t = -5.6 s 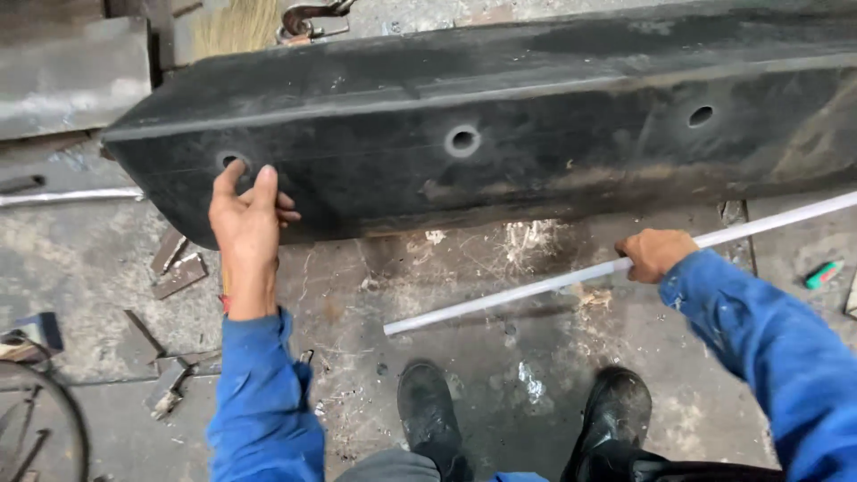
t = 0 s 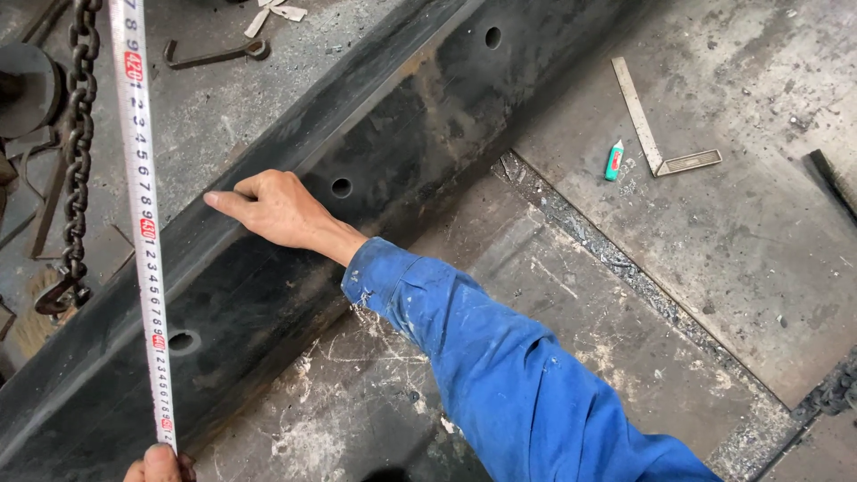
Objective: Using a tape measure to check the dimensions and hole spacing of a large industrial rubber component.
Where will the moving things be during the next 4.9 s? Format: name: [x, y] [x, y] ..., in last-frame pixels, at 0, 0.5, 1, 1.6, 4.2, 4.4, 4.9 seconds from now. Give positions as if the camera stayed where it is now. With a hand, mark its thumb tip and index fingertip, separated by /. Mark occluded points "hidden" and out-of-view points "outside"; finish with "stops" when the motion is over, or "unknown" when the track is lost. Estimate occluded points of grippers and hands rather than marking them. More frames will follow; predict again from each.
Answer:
white measuring tape strip: hidden [172, 229] [193, 228] [272, 223] [256, 289] [252, 287] [261, 276]
right hand: [208, 198]/[259, 222] [214, 203]/[265, 223] [213, 203]/[261, 223] [213, 210]/[266, 233] [486, 102]/[482, 109] [458, 103]/[465, 123] [421, 123]/[432, 142]

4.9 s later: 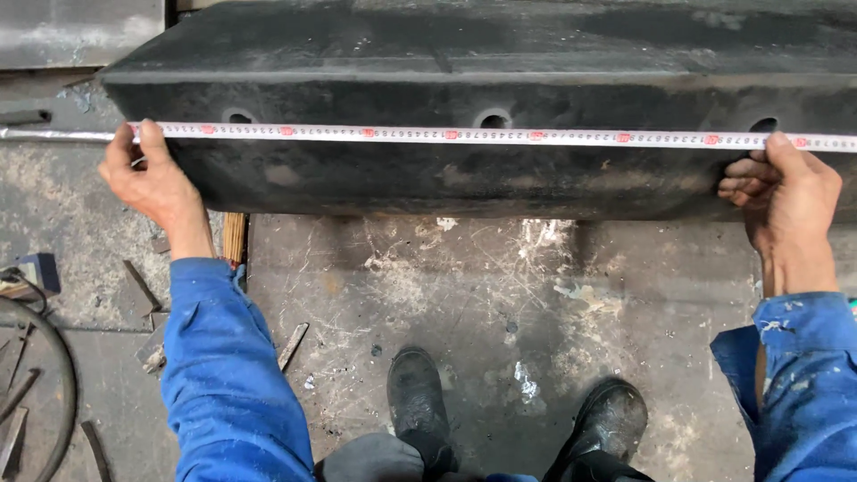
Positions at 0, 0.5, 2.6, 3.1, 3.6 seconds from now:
white measuring tape strip: [522, 137] [532, 132] [578, 129] [573, 128] [547, 128]
right hand: [777, 143]/[759, 165] [781, 129]/[755, 146] [806, 130]/[752, 149] [796, 127]/[745, 147] [793, 125]/[747, 145]

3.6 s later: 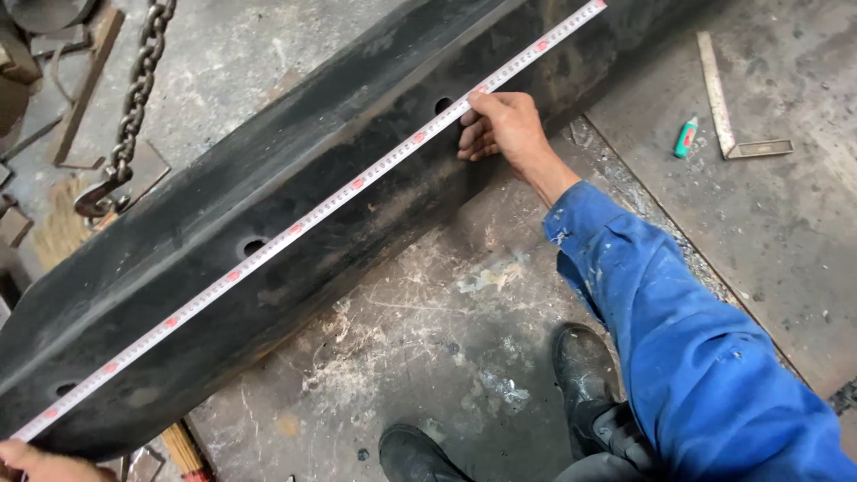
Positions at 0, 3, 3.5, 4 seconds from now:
white measuring tape strip: [335, 201] [327, 215] [299, 242] [292, 244]
left hand: [11, 446]/[6, 442] [21, 419]/[40, 412] outside/[11, 437] outside/[5, 442]

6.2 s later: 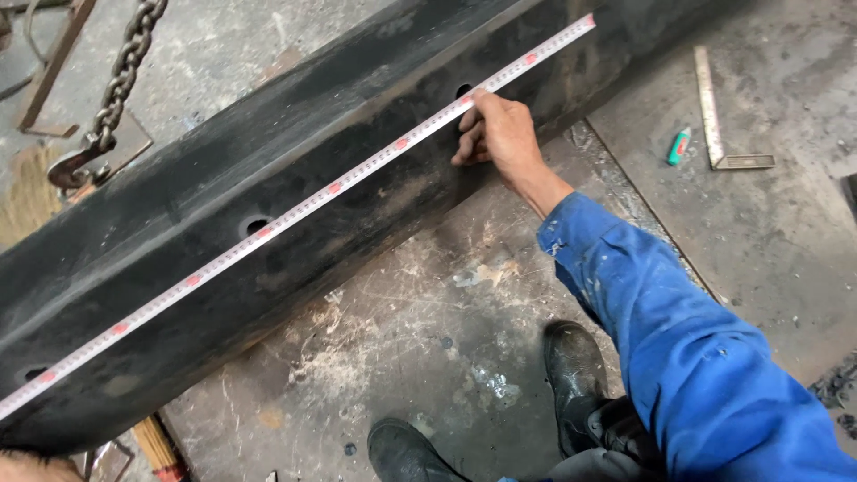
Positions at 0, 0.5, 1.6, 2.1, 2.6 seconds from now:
white measuring tape strip: [303, 209] [309, 222] [382, 201] [294, 240] [290, 254]
right hand: [481, 91]/[467, 126] [480, 96]/[466, 131] [472, 144]/[475, 180] [469, 141]/[465, 177] [479, 143]/[477, 177]

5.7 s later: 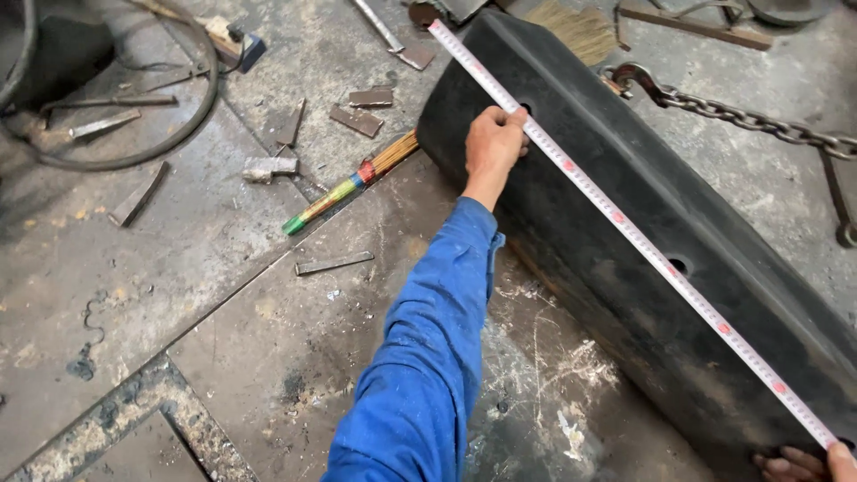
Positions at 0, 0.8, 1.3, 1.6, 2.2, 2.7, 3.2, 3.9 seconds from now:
white measuring tape strip: [643, 245] [652, 268] [663, 274] [663, 274] [634, 252] [684, 293] [771, 380] [789, 392]
left hand: [525, 108]/[521, 128] [537, 136]/[525, 148] [539, 136]/[529, 150] [538, 134]/[528, 149] [522, 123]/[514, 137] [565, 156]/[561, 159] [619, 236]/[613, 237] [649, 245]/[636, 251]

